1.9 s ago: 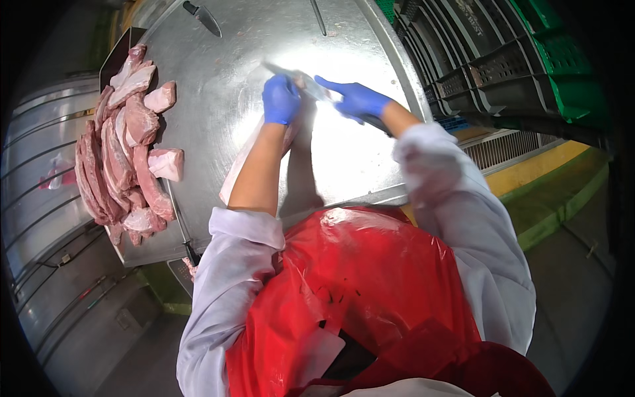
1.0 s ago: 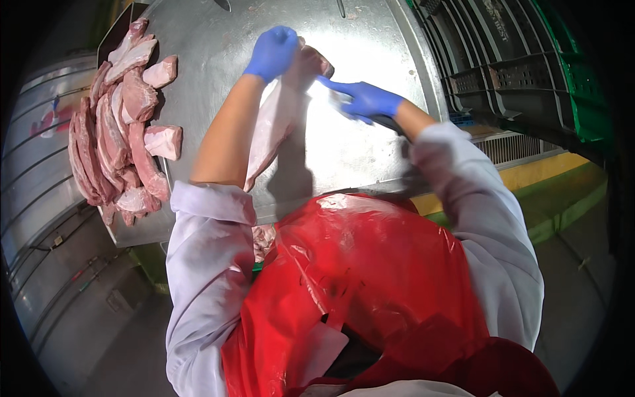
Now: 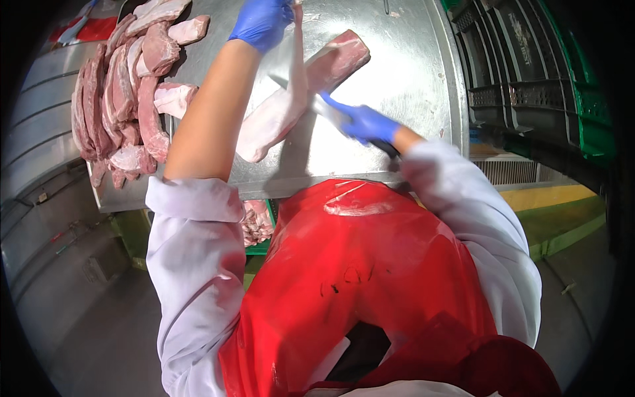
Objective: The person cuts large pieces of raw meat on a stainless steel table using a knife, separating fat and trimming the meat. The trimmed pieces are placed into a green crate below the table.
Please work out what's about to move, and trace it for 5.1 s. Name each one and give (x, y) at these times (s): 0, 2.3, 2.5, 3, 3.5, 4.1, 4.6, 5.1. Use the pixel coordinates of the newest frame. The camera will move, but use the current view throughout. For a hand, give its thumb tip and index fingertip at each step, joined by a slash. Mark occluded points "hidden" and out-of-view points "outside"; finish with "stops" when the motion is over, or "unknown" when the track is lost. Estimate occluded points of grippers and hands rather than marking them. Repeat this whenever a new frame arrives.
black-handled butcher knife: (329, 111) (263, 131) (350, 34) (343, 112) (387, 99) (315, 71) (377, 74) (317, 101)
pork loin: (303, 94) (270, 121) (270, 121) (270, 121) (316, 97) (305, 100) (309, 97) (299, 101)
strip of pork fat: (297, 60) (145, 280) (173, 263) hidden hidden hidden hidden hidden
left hand: outside (107, 336)/(100, 328) (136, 297)/(136, 291) (172, 210)/(167, 205) (313, 64)/(305, 67) (306, 56)/(302, 60) (310, 62)/(300, 67) (304, 59)/(304, 64)
right hand: (343, 124)/(323, 96) (264, 131)/(259, 105) (359, 50)/(350, 24) (350, 125)/(353, 91) (378, 111)/(396, 77) (311, 87)/(316, 59) (370, 83)/(387, 51) (309, 97)/(313, 75)

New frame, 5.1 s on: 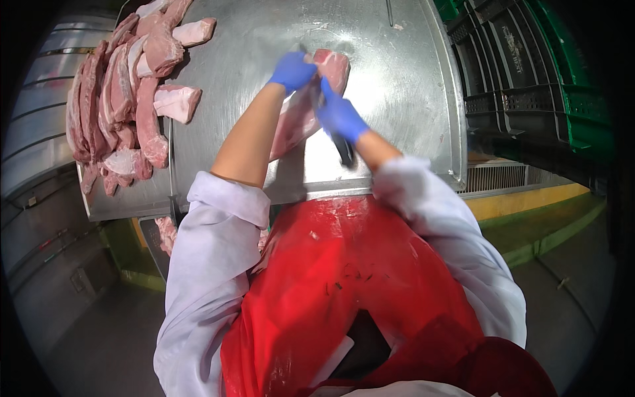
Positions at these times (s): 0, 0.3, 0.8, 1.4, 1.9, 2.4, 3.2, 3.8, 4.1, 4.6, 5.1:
black-handled butcher knife: (325, 107) (322, 132) (288, 134) (232, 183) (277, 140) (274, 149) (299, 207) (294, 142) (270, 128) (259, 149) (254, 189)
pork loin: (303, 109) (306, 109) (292, 115) (291, 118) (291, 118) (291, 118) (291, 118) (290, 115) (289, 116) (283, 121) (283, 120)
strip of pork fat: hidden (304, 75) (263, 110) (137, 204) (175, 260) hidden hidden hidden hidden hidden hidden
small meat scrap: hidden hidden hidden hidden hidden hidden hidden hidden hidden (234, 136) (189, 168)
left hand: (314, 66)/(314, 71) (315, 64)/(315, 69) (271, 69)/(275, 73) (84, 237)/(79, 226) (171, 265)/(165, 260) (182, 162)/(173, 153) (215, 127)/(207, 119) (247, 123)/(247, 125) (245, 121)/(244, 121) (230, 121)/(231, 123) (182, 167)/(185, 166)
right hand: (319, 102)/(322, 81) (317, 131)/(326, 99) (280, 142)/(285, 109) (235, 191)/(224, 164) (274, 153)/(276, 122) (270, 156)/(272, 139) (306, 224)/(305, 182) (295, 157)/(304, 123) (265, 137)/(275, 104) (259, 161)/(262, 129) (260, 197)/(256, 167)

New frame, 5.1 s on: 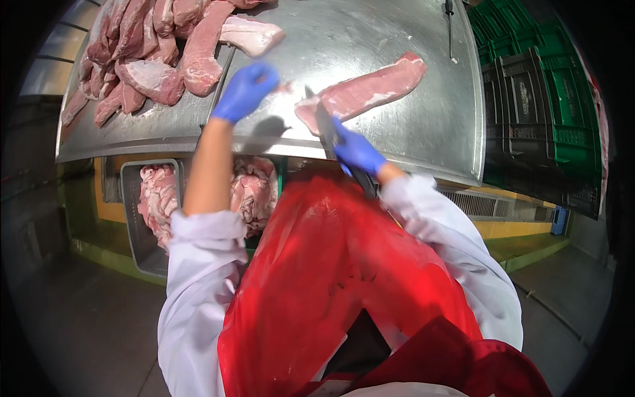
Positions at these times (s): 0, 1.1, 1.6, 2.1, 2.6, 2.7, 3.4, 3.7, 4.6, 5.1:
black-handled butcher knife: (332, 139) (306, 133) (377, 102) (436, 172) (478, 165) (476, 163) (464, 150) (454, 148) (446, 170) (459, 159)
pork loin: (364, 90) (364, 90) (367, 96) (391, 88) (390, 84) (385, 85) hidden hidden hidden hidden
cut half of pork loin: hidden hidden hidden (424, 73) (557, 84) (557, 84) hidden hidden hidden hidden
long pork loin with fat cap: (203, 48) (203, 48) (203, 48) (203, 48) (203, 48) (203, 48) (203, 48) (217, 19) (219, 42) (300, 70)
left hand: (278, 81)/(276, 84) (258, 127)/(255, 130) (341, 117)/(337, 88) (343, 65)/(334, 57) (393, 96)/(379, 66) (391, 91)/(377, 76) (330, 24)/(297, 15) (212, 37)/(199, 38) (210, 40)/(212, 38) (264, 60)/(265, 60)
right hand: (341, 147)/(339, 120) (316, 144)/(310, 113) (387, 130)/(383, 98) (438, 186)/(440, 158) (477, 175)/(483, 157) (474, 177)/(482, 158) (461, 167)/(468, 146) (452, 172)/(461, 148) (440, 186)/(455, 167) (455, 175)/(466, 156)

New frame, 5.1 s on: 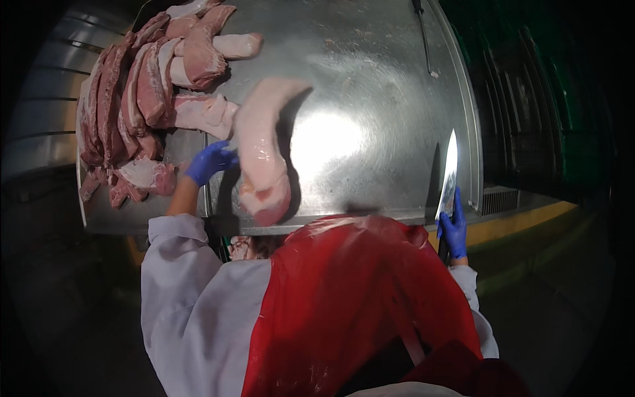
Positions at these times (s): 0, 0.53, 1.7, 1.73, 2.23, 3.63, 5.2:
black-handled butcher knife: (446, 197) (466, 191) (454, 146) (453, 144) (435, 139) (412, 161) (329, 193)
long pork loin with fat cap: (262, 147) (322, 150) (390, 144) (391, 142) (399, 141) (436, 148) hidden
left hand: (225, 149)/(228, 143) (341, 173)/(317, 176) (417, 107)/(412, 102) (417, 106)/(412, 101) (419, 104)/(415, 98) (447, 63)/(441, 67) unknown
right hand: (442, 217)/(455, 190) (461, 203)/(473, 181) (448, 151)/(456, 141) (448, 148)/(457, 135) (436, 150)/(440, 125) (413, 166)/(402, 138) (331, 196)/(328, 168)

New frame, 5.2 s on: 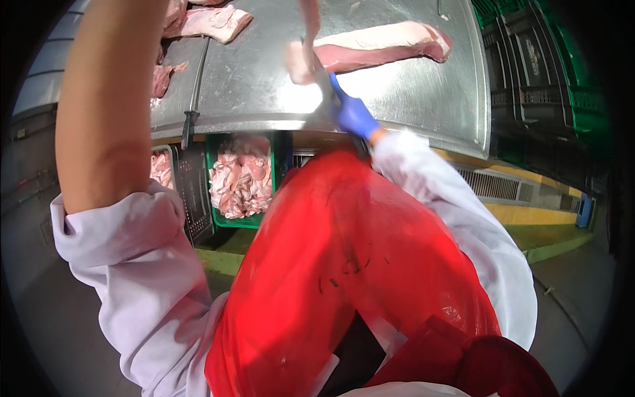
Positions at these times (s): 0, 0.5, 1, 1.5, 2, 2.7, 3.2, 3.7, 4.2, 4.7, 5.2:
black-handled butcher knife: (329, 94) (322, 89) (376, 69) (449, 56) (435, 87) (422, 66) (471, 102) (424, 31) (421, 66) (406, 46) (396, 47)
long pork loin with fat cap: hidden hidden (362, 52) (362, 52) (368, 50) (359, 50) (347, 49) (350, 51) (355, 48) (353, 50) (351, 43)
strip of pork fat: hidden hidden hidden hidden hidden hidden hidden hidden (401, 15) (406, 7) (399, 1)
right hand: (331, 96)/(333, 69) (319, 92)/(318, 65) (377, 85)/(380, 55) (444, 62)/(462, 49) (434, 88)/(449, 71) (417, 67)/(428, 51) (465, 106)/(474, 91) (420, 37)/(428, 22) (419, 65)/(418, 42) (404, 52)/(401, 31) (399, 55)/(393, 33)

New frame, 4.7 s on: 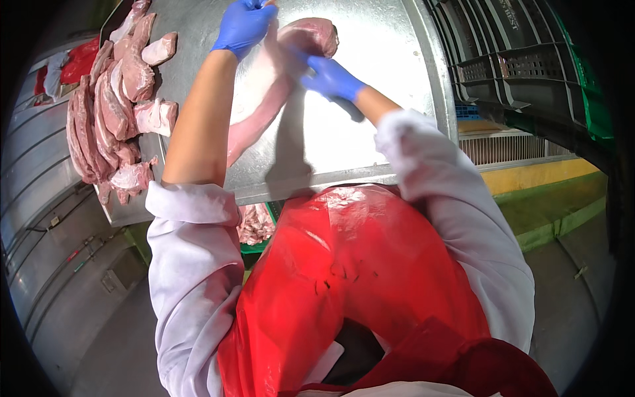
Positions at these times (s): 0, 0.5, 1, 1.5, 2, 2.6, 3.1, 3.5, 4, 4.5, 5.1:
black-handled butcher knife: (310, 71) (291, 87) (294, 111) (239, 89) (265, 123) (222, 138) (218, 183) (313, 24) (308, 89) (316, 59) (268, 56)
long pork loin with fat cap: (275, 87) (267, 84) (265, 87) (257, 85) (254, 88) (228, 109) (234, 109) (234, 109) (233, 105) (261, 95) (250, 103)
strip of pork fat: (272, 35) (250, 45) (223, 68) (195, 86) (155, 117) (104, 208) (171, 243) (193, 252) hidden hidden hidden
left hand: (269, 6)/(271, 15) (232, 3)/(232, 12) (189, 8)/(190, 14) (155, 22)/(159, 30) (85, 79)/(89, 78) (30, 220)/(30, 209) unknown
right hand: (308, 82)/(296, 55) (297, 98)/(282, 71) (295, 111)/(281, 88) (263, 99)/(244, 78) (266, 128)/(252, 111) (226, 141)/(221, 124) (224, 183)/(213, 169) (317, 31)/(308, 5) (307, 93)/(309, 62) (311, 68)/(324, 31) (265, 66)/(269, 36)

